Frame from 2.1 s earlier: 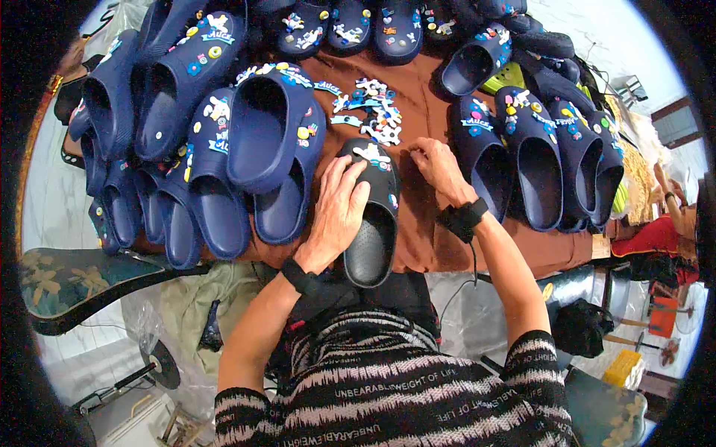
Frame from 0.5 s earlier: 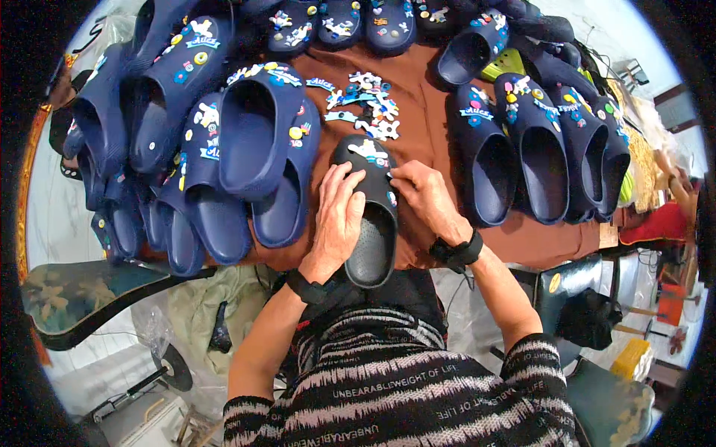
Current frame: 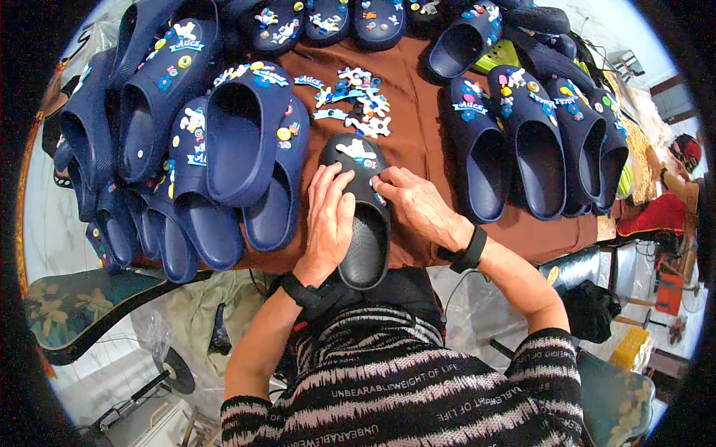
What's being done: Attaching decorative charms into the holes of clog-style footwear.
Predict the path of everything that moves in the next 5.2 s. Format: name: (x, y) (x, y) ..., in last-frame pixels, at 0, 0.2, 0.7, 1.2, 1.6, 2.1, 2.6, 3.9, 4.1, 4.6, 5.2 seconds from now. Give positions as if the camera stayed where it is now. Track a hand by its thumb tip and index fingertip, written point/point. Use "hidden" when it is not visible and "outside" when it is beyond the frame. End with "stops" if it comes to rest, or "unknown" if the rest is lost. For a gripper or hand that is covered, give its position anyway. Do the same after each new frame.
blue flower charm: hidden hidden hidden hidden (381, 140) (384, 184) (383, 194) (383, 184) (383, 184) (342, 148) (343, 152)
left hand: (350, 195)/(349, 175) (350, 195)/(351, 174) (350, 195)/(351, 175) (352, 197)/(352, 176) (348, 197)/(351, 176) (346, 196)/(351, 179) (345, 197)/(350, 179) (343, 199)/(337, 173) stops
right hand: (393, 195)/(376, 183) (399, 193)/(383, 181) (384, 88)/(378, 84) (385, 87)/(387, 78) (387, 150)/(387, 142) (389, 196)/(392, 184) (389, 204)/(389, 195) (387, 195)/(386, 184) (387, 194)/(387, 183) (353, 157)/(353, 150) (354, 158)/(352, 152)

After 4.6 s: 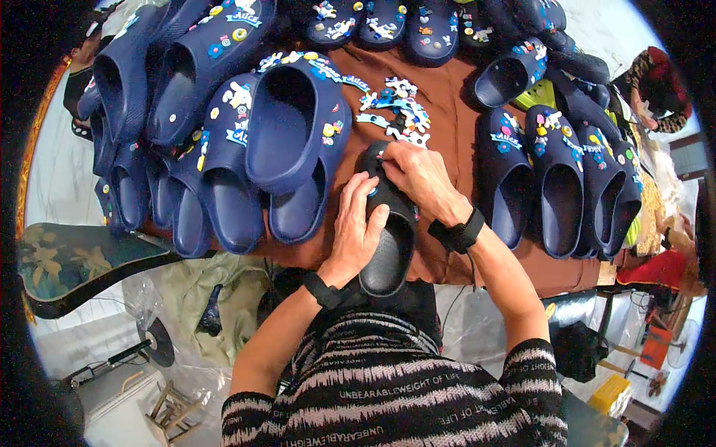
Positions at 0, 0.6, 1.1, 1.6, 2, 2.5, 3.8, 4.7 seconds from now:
blue flower charm: (380, 155) (381, 159) (377, 167) (378, 165) hidden hidden (384, 170) (379, 167)
right hand: (389, 166)/(391, 159) (391, 167)/(389, 161) (391, 175)/(385, 169) (384, 170)/(387, 162) (398, 126)/(404, 121) (389, 93)/(394, 88) (390, 171)/(376, 132) (383, 165)/(379, 147)

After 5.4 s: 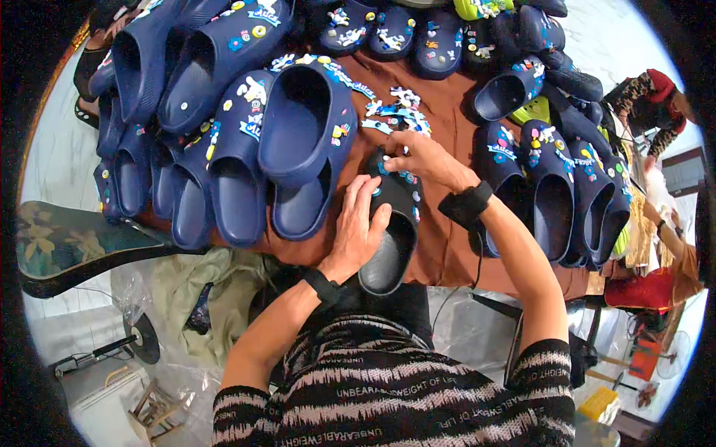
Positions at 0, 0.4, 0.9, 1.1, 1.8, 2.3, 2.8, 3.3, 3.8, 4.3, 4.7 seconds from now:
right hand: (386, 167)/(389, 153) (387, 162)/(388, 153) (382, 160)/(379, 153) (383, 153)/(380, 146) (385, 167)/(388, 161) (389, 172)/(388, 149) (384, 170)/(384, 161) (392, 173)/(385, 165) (396, 177)/(391, 173) (389, 177)/(386, 173) (387, 178)/(384, 173)

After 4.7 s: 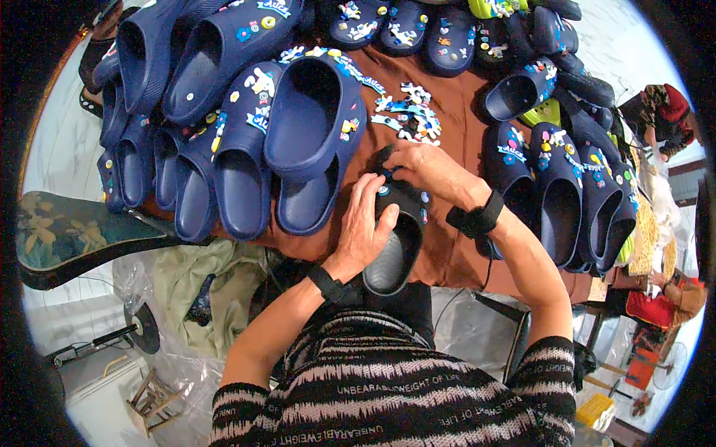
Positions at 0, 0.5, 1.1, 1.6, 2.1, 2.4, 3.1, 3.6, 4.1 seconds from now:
left hand: (394, 206)/(380, 177) (394, 206)/(379, 175) (393, 205)/(379, 174) (386, 196)/(380, 170) (389, 176)/(385, 160) (386, 172)/(385, 164) (370, 173)/(389, 166) (373, 189)/(369, 159) (371, 214)/(374, 170)
right hand: (395, 175)/(393, 170) (406, 186)/(395, 172) (391, 170)/(395, 134) (411, 157)/(411, 142) (400, 236)/(431, 190) (408, 236)/(429, 190) (408, 234)/(428, 190) (412, 209)/(417, 184) (402, 183)/(391, 175)

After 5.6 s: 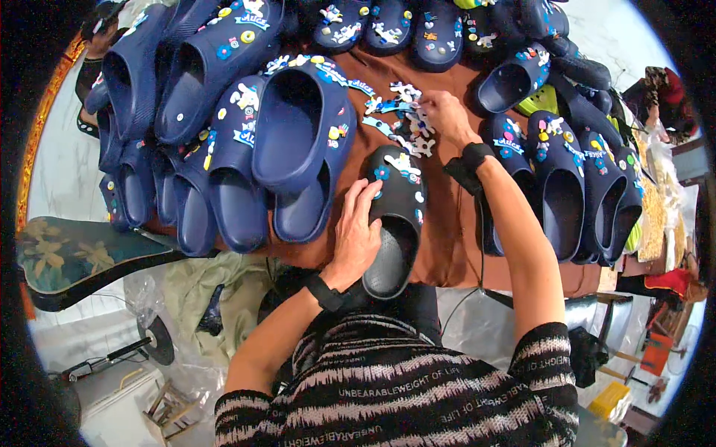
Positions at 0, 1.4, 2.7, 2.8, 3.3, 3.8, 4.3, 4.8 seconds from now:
small white and blue charm: hidden hidden hidden hidden (412, 106) (400, 119) (381, 181) (374, 186)
right hand: (422, 109)/(416, 105) (415, 102)/(418, 97) (404, 96)/(408, 91) (404, 96)/(406, 90) (414, 110)/(418, 108) (406, 125)/(407, 127) (390, 180)/(395, 179) (379, 180)/(389, 180)

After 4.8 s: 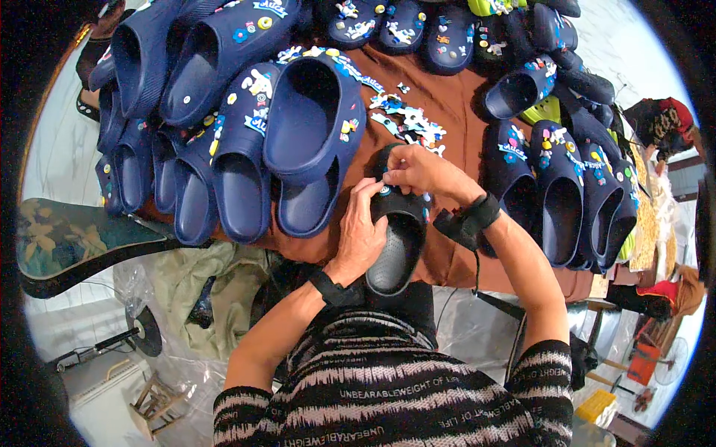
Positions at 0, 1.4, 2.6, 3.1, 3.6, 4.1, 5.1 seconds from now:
black clog: (396, 219) (397, 220) (391, 218) (388, 217) (396, 221) (393, 221) (382, 223)
left hand: (377, 217)/(379, 184) (375, 216)/(381, 189) (361, 203)/(373, 167) (350, 205)/(363, 168) (382, 216)/(399, 186) (387, 219)/(402, 201) (387, 227)/(409, 211)
right hand: (384, 177)/(393, 177) (405, 191)/(398, 187) (407, 249)/(422, 211) (406, 238)/(417, 197) (408, 238)/(418, 215) (408, 240)/(408, 213) (394, 141)/(398, 133)

